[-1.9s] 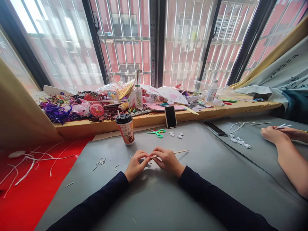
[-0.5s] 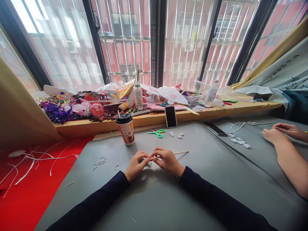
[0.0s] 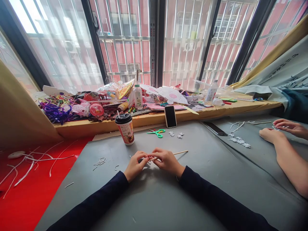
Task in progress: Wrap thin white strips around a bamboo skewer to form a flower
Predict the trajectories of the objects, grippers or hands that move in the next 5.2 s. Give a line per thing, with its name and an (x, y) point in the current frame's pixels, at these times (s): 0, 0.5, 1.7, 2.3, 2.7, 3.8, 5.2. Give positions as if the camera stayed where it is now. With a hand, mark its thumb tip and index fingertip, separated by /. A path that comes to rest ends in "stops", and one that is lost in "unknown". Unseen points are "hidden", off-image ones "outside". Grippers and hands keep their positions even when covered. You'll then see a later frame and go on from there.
left hand: (148, 158)/(150, 161) (149, 158)/(151, 160) (146, 152)/(146, 148) (148, 155)/(150, 156) (148, 156)/(151, 159) stops

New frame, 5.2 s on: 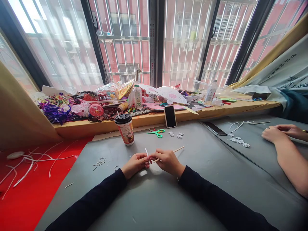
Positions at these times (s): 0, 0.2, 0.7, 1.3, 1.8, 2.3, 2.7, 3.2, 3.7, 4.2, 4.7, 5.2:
white strip flower with stem: (148, 158) (148, 158) (148, 156) (147, 156) (148, 157) (149, 157) (150, 158) (151, 159) (150, 161) (151, 161) (145, 152) (145, 152)
left hand: (150, 158)/(152, 160) (150, 158)/(152, 160) (150, 156)/(151, 158) (150, 155)/(151, 159) (150, 156)/(151, 161) (151, 157)/(152, 162) (152, 158)/(152, 163) (152, 160)/(153, 164) (151, 162)/(152, 164) (152, 161)/(153, 163) (146, 151)/(147, 151) (147, 152)/(148, 153)
right hand: (153, 158)/(150, 157) (153, 159)/(150, 158) (152, 157)/(153, 157) (151, 159)/(152, 155) (154, 158)/(149, 156) (153, 159)/(151, 159) (152, 160)/(152, 159) (155, 165)/(153, 162) (155, 165)/(152, 163) (155, 162)/(154, 160) (165, 162)/(159, 159) (163, 157)/(157, 158)

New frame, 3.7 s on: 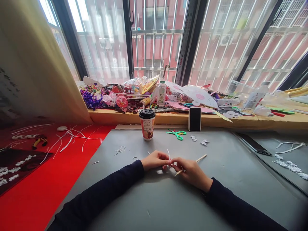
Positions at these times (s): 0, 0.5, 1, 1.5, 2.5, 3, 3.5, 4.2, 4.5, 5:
bamboo skewer: (191, 165) (192, 165) (194, 159) (194, 160) (194, 161) (194, 161) (195, 160) (196, 162) stops
white strip flower with stem: (170, 160) (171, 161) (166, 151) stops
left hand: (172, 163)/(172, 165) (174, 162)/(173, 164) (167, 150)/(168, 150) (168, 151)/(169, 152) (166, 150)/(170, 149) (165, 150)/(169, 151) (166, 152)/(169, 152) (167, 151)/(169, 156) (166, 150)/(163, 156) (167, 150)/(165, 156)
right hand: (175, 167)/(171, 163) (176, 164)/(174, 161) (186, 166)/(180, 161) (185, 160)/(178, 160) (182, 158)/(175, 153) (182, 158)/(175, 154) stops

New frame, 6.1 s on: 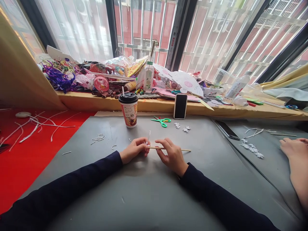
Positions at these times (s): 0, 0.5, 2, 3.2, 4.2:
white strip flower with stem: (148, 142) (151, 146) (150, 148) (151, 149) (153, 149)
left hand: (150, 146)/(149, 147) (152, 150)/(152, 153) (152, 148)/(152, 154) (152, 150)/(151, 155) (152, 152)/(153, 154)
right hand: (158, 148)/(156, 142) (156, 153)/(152, 148) (158, 151)/(152, 146) (158, 151)/(153, 150) (156, 153)/(153, 151)

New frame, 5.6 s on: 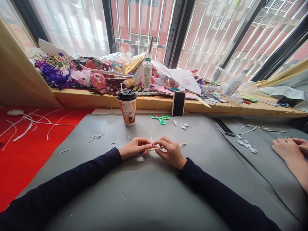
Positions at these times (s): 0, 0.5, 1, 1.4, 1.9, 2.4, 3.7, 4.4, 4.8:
bamboo skewer: (167, 147) (167, 147) (165, 146) (181, 132) (175, 120) (176, 127) (180, 142) (178, 144) (179, 145)
white strip flower with stem: (153, 144) (152, 144) (151, 141) (150, 136) (153, 131) (150, 126) (153, 129) stops
left hand: (153, 146)/(154, 149) (152, 147)/(153, 147) (151, 144)/(152, 143) (151, 139)/(151, 140) (153, 130)/(152, 122) (150, 126)/(153, 125) (153, 128)/(152, 125) (155, 131)/(156, 129) (153, 128)/(153, 125)
right hand: (156, 148)/(154, 145) (156, 146)/(155, 144) (154, 146)/(156, 142) (183, 118)/(176, 112) (169, 119)/(169, 126) (161, 123)/(158, 123) (158, 128)/(158, 126) (158, 129)/(161, 129) (158, 129)/(162, 128)

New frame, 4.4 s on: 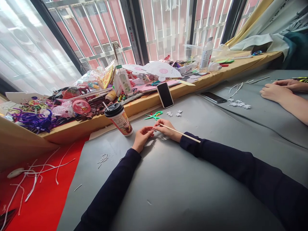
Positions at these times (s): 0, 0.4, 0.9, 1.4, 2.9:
bamboo skewer: (179, 133) (179, 133) (178, 142) (177, 142) (175, 143)

